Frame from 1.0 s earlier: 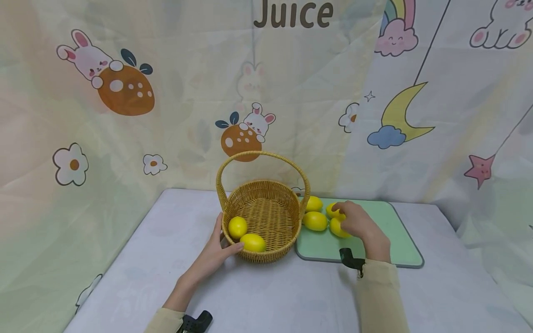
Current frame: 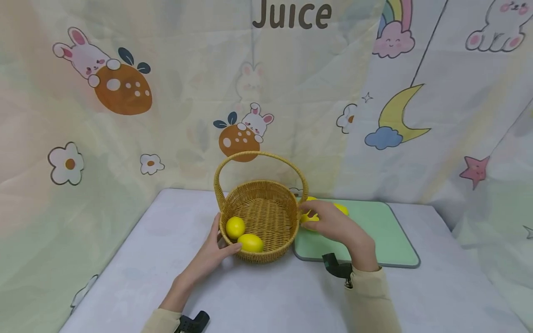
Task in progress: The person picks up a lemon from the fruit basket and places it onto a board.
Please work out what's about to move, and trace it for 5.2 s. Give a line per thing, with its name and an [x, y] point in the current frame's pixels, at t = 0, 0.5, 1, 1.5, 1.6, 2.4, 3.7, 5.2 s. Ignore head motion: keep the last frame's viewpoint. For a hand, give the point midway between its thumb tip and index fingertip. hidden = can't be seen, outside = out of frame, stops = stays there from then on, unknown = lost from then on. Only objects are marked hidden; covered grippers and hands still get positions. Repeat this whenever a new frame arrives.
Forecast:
yellow lemon: [250, 243] [250, 243] [250, 243] [249, 241] [249, 241] [260, 236] [308, 230] [310, 238]
right hand: [302, 219] [271, 231] [251, 236] [244, 241] [246, 243] [259, 239] [310, 234] [313, 233]

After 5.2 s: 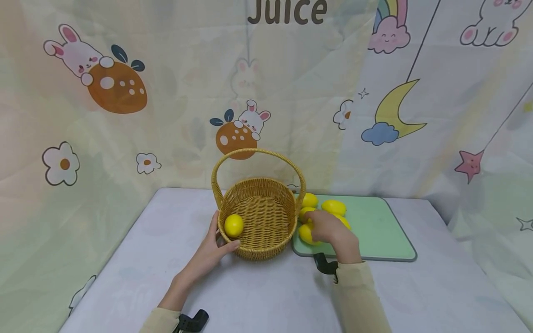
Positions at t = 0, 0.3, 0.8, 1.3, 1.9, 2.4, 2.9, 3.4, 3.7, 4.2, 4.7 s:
yellow lemon: [234, 225] [234, 225] [234, 225] [234, 225] [234, 225] [239, 237] [247, 239] [253, 235] [263, 231] [288, 228] [323, 229]
right hand: [311, 229] [312, 227] [291, 221] [265, 225] [237, 229] [235, 238] [244, 240] [250, 236] [259, 234] [284, 231] [323, 231]

